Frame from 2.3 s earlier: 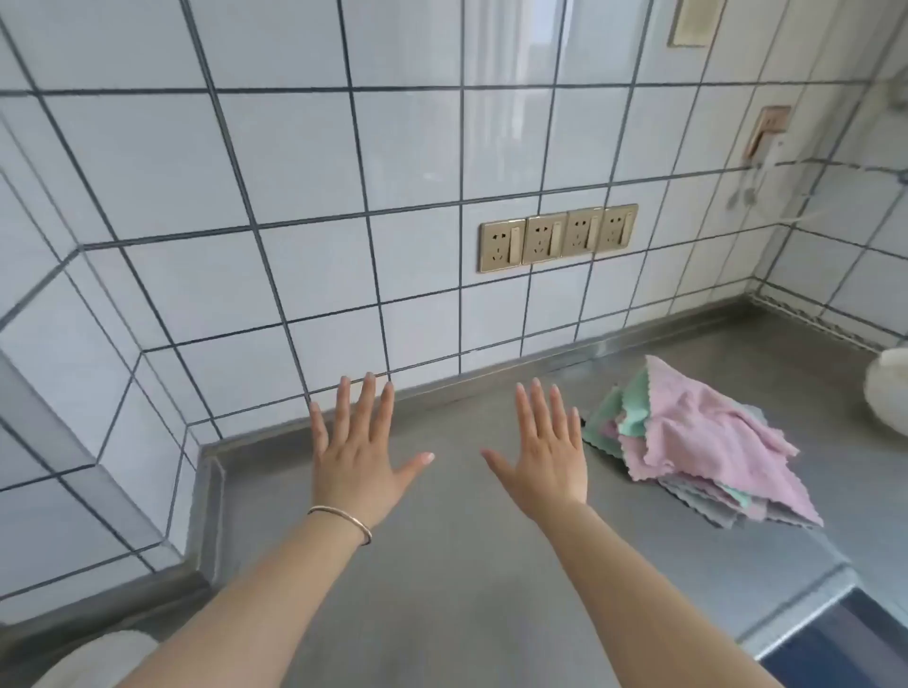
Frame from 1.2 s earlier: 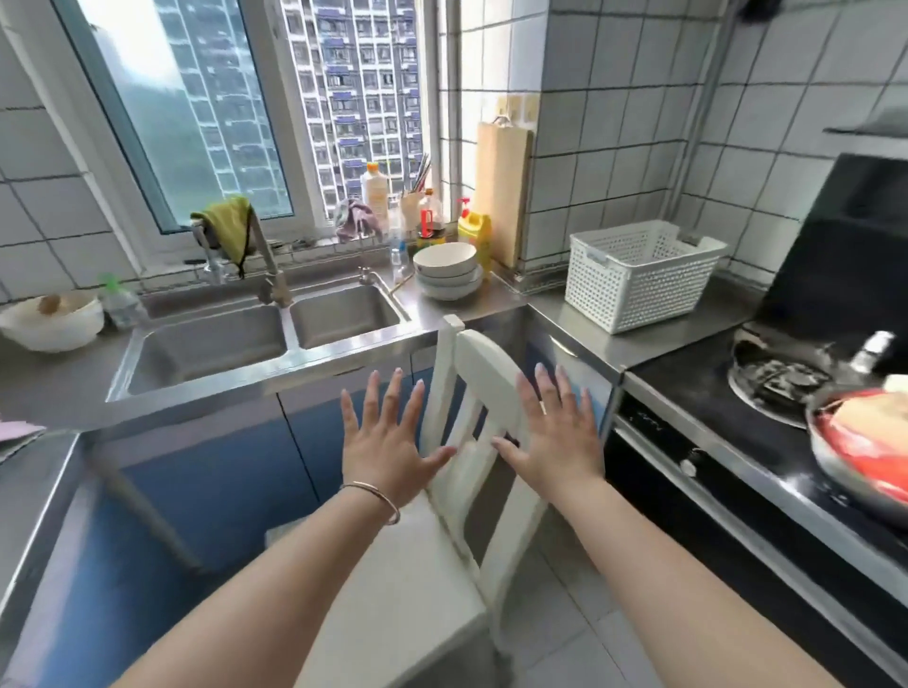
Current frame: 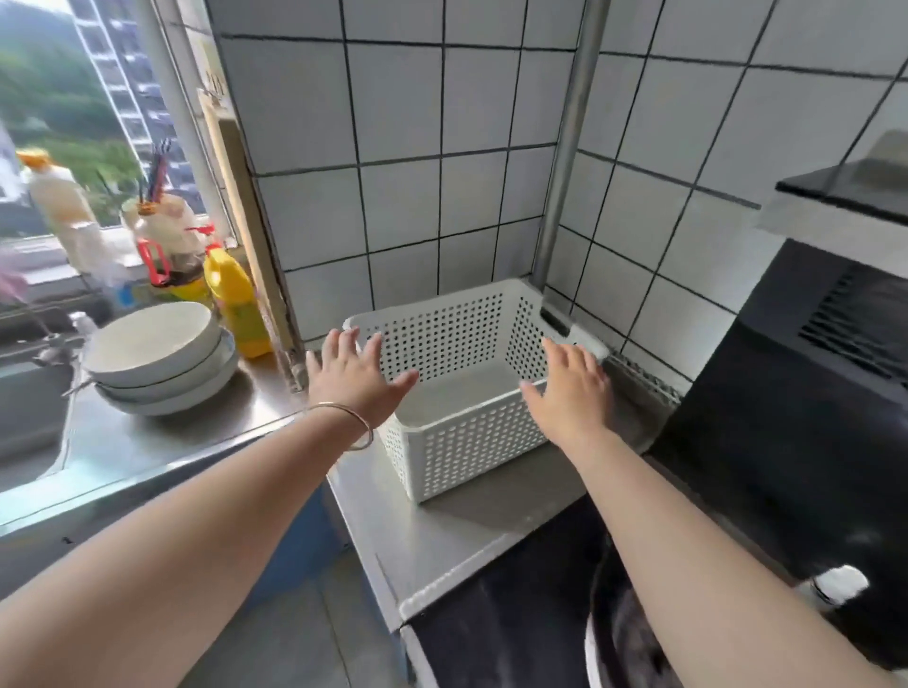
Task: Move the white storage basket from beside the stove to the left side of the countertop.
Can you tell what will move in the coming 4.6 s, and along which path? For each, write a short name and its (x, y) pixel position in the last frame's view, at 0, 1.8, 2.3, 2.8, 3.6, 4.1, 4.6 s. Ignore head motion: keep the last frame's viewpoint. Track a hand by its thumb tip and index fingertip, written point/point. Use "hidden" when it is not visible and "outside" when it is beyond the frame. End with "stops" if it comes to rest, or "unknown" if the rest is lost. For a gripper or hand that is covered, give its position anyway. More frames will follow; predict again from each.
white perforated storage basket: (468, 386) outside hidden hidden hidden hidden hidden
right hand: (525, 375)/(549, 333) outside unknown

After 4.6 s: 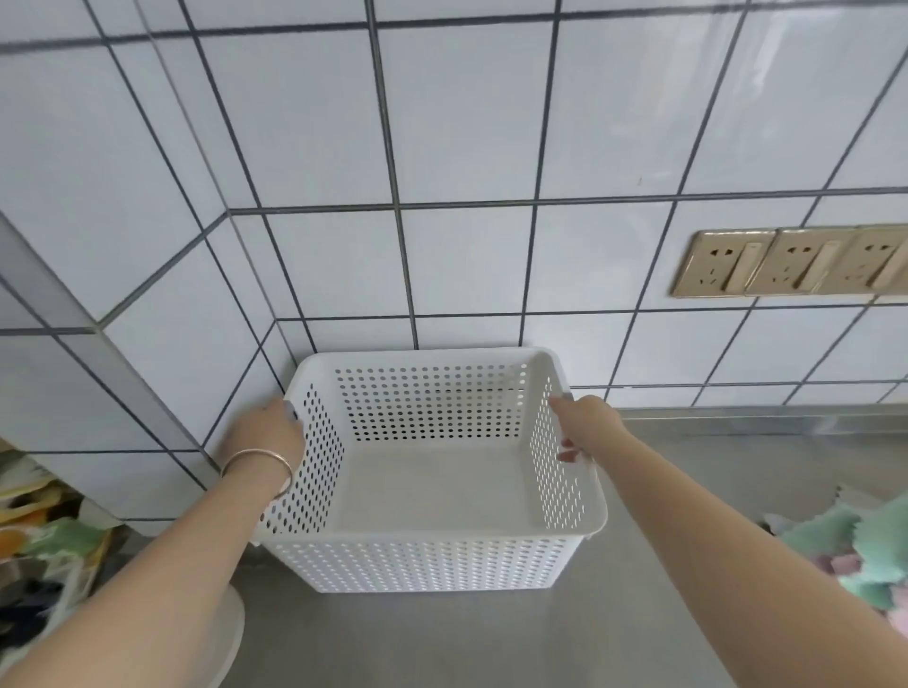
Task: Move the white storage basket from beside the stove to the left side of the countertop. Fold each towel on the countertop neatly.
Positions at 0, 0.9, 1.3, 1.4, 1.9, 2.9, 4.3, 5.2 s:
white perforated storage basket: (433, 471) (400, 452) stops
left hand: (290, 416)/(288, 425) outside outside outside outside outside outside/(537, 666) outside
right hand: (565, 405)/(565, 427) outside outside outside outside outside outside outside

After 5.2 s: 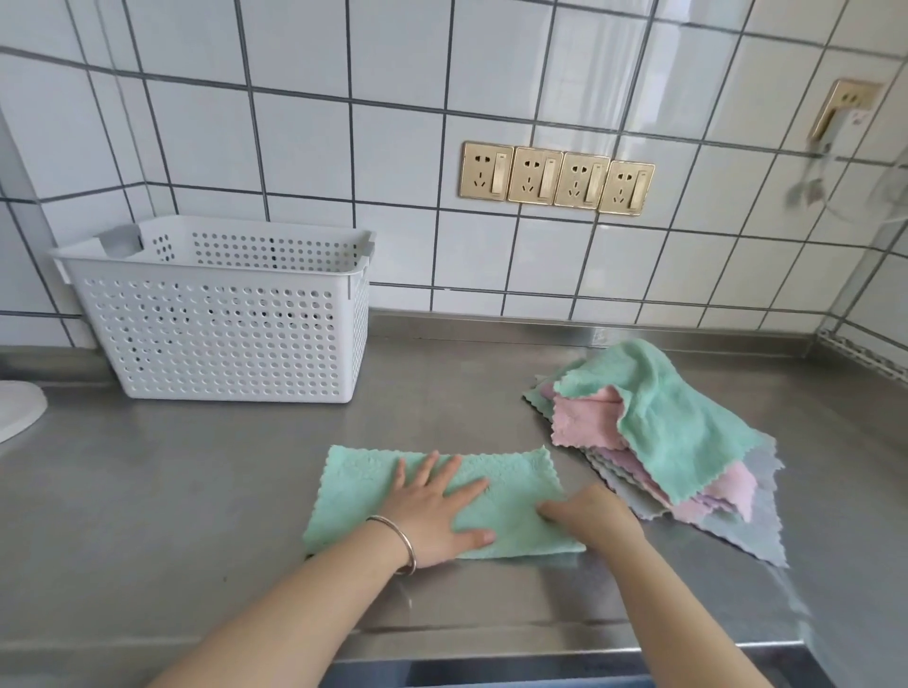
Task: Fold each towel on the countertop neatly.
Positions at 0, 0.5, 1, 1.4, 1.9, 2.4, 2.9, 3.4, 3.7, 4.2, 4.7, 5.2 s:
green and pink two-sided towel: (447, 502) (404, 514) (364, 492) (369, 499) (368, 493) (236, 441) (201, 428) hidden hidden hidden hidden (188, 451)
green and pink two-sided towel: (667, 416) (667, 416) (667, 416) (667, 416) (667, 416) (667, 416) (667, 416) (667, 416) (725, 377) (773, 357) (681, 319) (519, 320)
left hand: (491, 534)/(487, 475) (452, 427)/(449, 437) (345, 456)/(349, 455) (345, 471)/(326, 447) (394, 517)/(380, 465) (242, 464)/(236, 429) (213, 422)/(202, 398) (563, 427)/(562, 412) (622, 457)/(641, 435) (616, 362)/(614, 360) (527, 213)/(519, 221) (341, 247)/(359, 278)
right hand: (543, 510)/(568, 526) (429, 488)/(435, 456) (425, 520)/(396, 457) (424, 522)/(404, 467) (377, 556)/(405, 482) (236, 490)/(268, 444) (207, 465)/(248, 419) (613, 489)/(635, 465) (640, 464)/(652, 483) (766, 400)/(801, 429) (741, 266)/(744, 289) (626, 298)/(611, 314)

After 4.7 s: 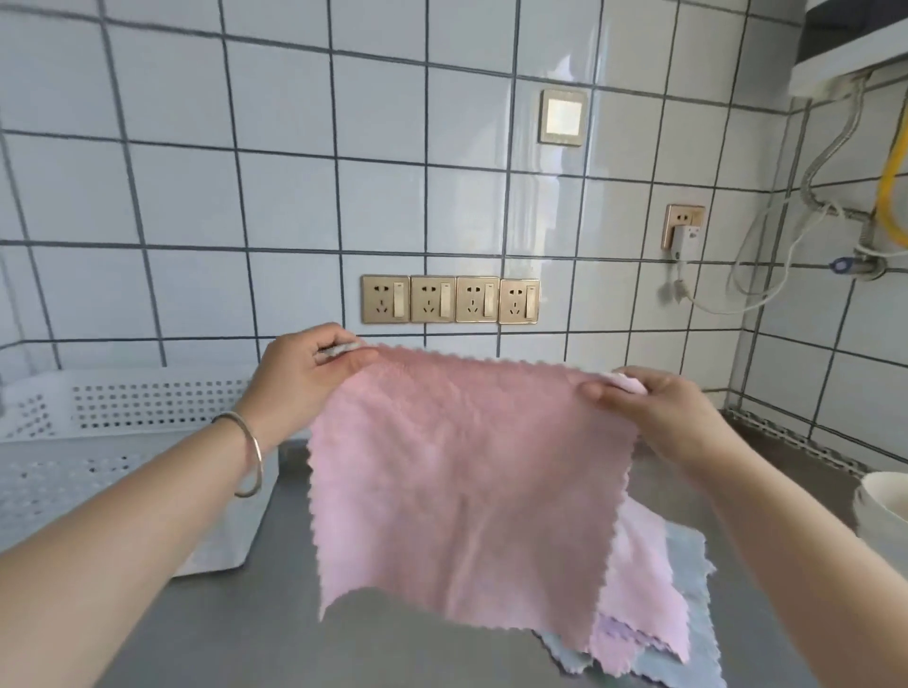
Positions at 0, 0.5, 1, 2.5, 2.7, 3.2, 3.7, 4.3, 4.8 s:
green and pink two-sided towel: (468, 485) (350, 483) outside outside outside outside outside outside (270, 630)
left hand: (376, 352)/(369, 360) (146, 423)/(173, 452) outside (217, 649)/(219, 612) (353, 666)/(359, 615) (392, 657)/(393, 630) (249, 623)/(259, 631) (209, 680)/(200, 646) outside/(283, 611)
right hand: (577, 386)/(588, 405) (474, 431)/(461, 450) outside (470, 609)/(496, 608) (478, 638)/(516, 629) (463, 671)/(466, 672) outside/(294, 645) outside/(266, 686) outside/(301, 617)

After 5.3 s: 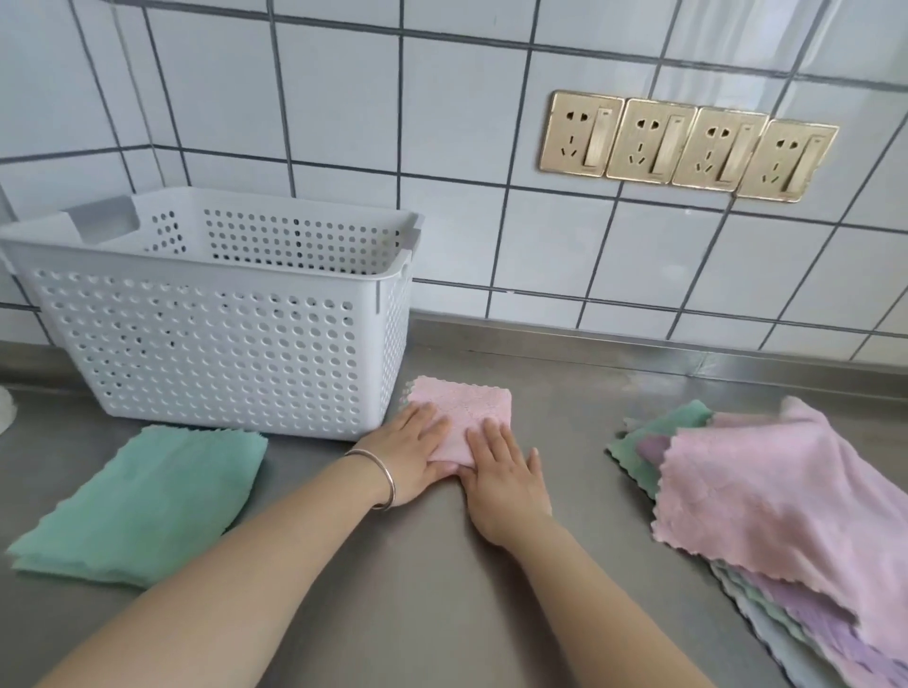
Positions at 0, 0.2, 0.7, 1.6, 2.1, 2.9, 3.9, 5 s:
green and pink two-sided towel: (787, 511) (787, 511) (787, 511) (671, 407) (544, 361) (494, 669) (499, 615) (418, 622)
left hand: (455, 461)/(446, 412) (477, 468)/(447, 414) (688, 547)/(698, 498) (610, 247)/(570, 264) (277, 195)/(310, 204) (322, 596)/(315, 637) (365, 522)/(345, 486) (431, 522)/(446, 536)
right hand: (462, 459)/(469, 423) (467, 462)/(477, 419) (784, 593)/(788, 587) outside/(902, 331) (839, 297)/(805, 308) outside (654, 602)/(682, 605) outside/(431, 618)

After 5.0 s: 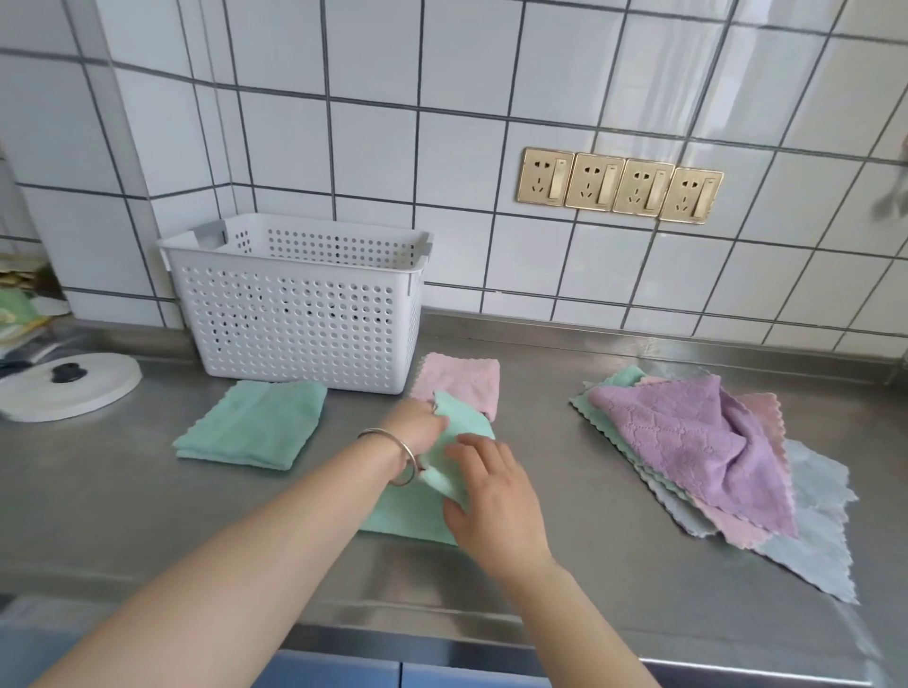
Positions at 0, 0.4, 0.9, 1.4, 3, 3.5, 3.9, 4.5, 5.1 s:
green and pink two-sided towel: (437, 475) (412, 481) (417, 486) (414, 489) (241, 405) (366, 408) stops
purple towel: (702, 444) (702, 444) (702, 444) (702, 444) (702, 444) (702, 444) (727, 425) (750, 418) (595, 402)
left hand: (443, 420)/(453, 429) (389, 440)/(389, 447) (393, 454)/(376, 447) (390, 462)/(362, 471) (220, 411)/(200, 396) (534, 414)/(538, 413) (682, 458)/(689, 441) (699, 391)/(711, 386) (482, 320)/(501, 316)
right hand: (453, 513)/(446, 465) (467, 509)/(442, 448) (439, 538)/(442, 477) (468, 490)/(481, 470) (313, 422)/(314, 423) (653, 434)/(647, 432) (773, 466)/(769, 468) (712, 395)/(699, 394) (669, 354)/(701, 359)

